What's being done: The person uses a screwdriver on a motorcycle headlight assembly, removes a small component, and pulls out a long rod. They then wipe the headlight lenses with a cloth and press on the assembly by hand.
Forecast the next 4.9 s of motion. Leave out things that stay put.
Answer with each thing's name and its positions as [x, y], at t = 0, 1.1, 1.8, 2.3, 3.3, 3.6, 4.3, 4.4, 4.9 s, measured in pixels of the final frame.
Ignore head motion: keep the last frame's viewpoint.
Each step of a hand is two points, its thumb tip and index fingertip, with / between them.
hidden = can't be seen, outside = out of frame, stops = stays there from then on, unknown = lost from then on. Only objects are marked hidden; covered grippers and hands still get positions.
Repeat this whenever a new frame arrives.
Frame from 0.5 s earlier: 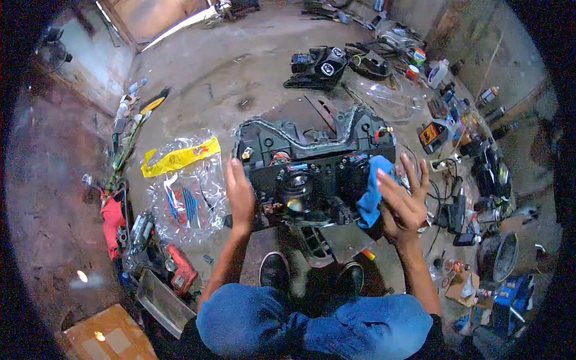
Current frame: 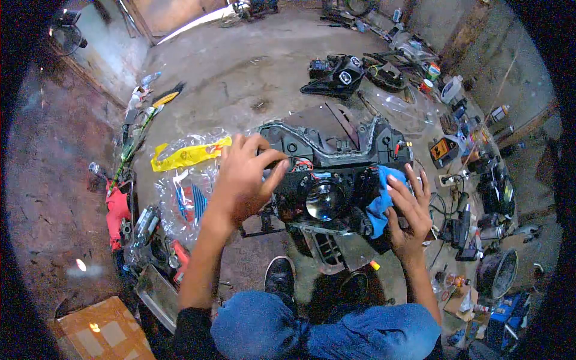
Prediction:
blue cloth: [384, 200] [383, 204] [381, 198] [402, 192] [326, 196] [332, 199] [353, 217] [351, 197] [337, 216]
left hand: [283, 167]/[280, 162] [293, 176]/[293, 167] [298, 169]/[296, 164] [297, 171]/[296, 165] [294, 170]/[290, 164] stops
right hand: [387, 207]/[385, 188] [385, 209]/[390, 191] [383, 203]/[387, 180] [410, 195]/[413, 178] [341, 224]/[319, 203] [344, 224]/[327, 198] [358, 231]/[351, 209] [359, 215]/[354, 189] [332, 242]/[322, 230]

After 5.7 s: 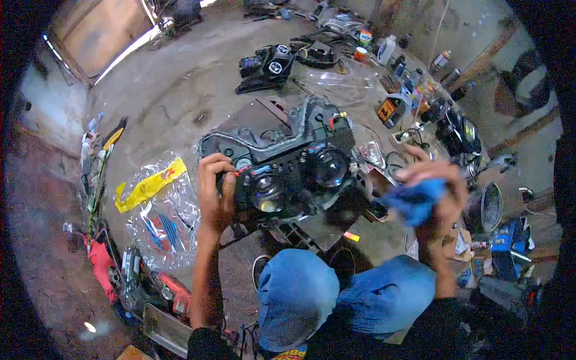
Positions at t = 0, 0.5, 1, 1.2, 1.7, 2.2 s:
blue cloth: [414, 201] [403, 276] [404, 255] [404, 245] [404, 216] [360, 182]
left hand: [232, 172]/[230, 169] [193, 221]/[189, 202] [215, 304]/[223, 289] [212, 301]/[222, 285] [228, 245]/[213, 215] [271, 217]/[268, 164]
right hand: [438, 196]/[420, 179] [413, 253]/[403, 257] [388, 243]/[380, 237] [388, 250]/[379, 246] [387, 209]/[394, 189] [345, 193]/[327, 146]

